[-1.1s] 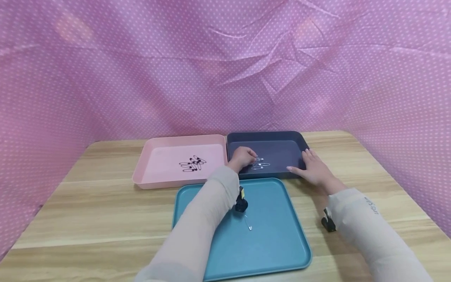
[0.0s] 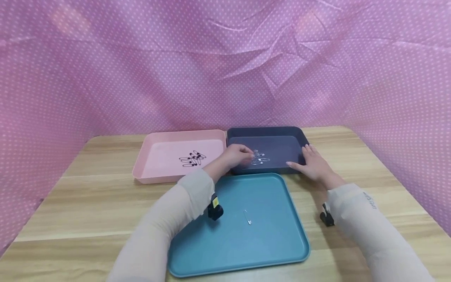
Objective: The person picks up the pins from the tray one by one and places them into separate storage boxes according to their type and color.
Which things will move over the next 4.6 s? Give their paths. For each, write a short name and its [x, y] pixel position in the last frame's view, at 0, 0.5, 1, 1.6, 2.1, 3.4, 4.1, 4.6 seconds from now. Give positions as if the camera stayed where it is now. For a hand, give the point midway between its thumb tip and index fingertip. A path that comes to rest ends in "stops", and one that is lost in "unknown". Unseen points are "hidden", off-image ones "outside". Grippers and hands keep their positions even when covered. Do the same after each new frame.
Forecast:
left hand: [251, 156] [246, 174] [243, 196] [245, 214] [242, 217] [251, 154] [246, 153] [242, 152]

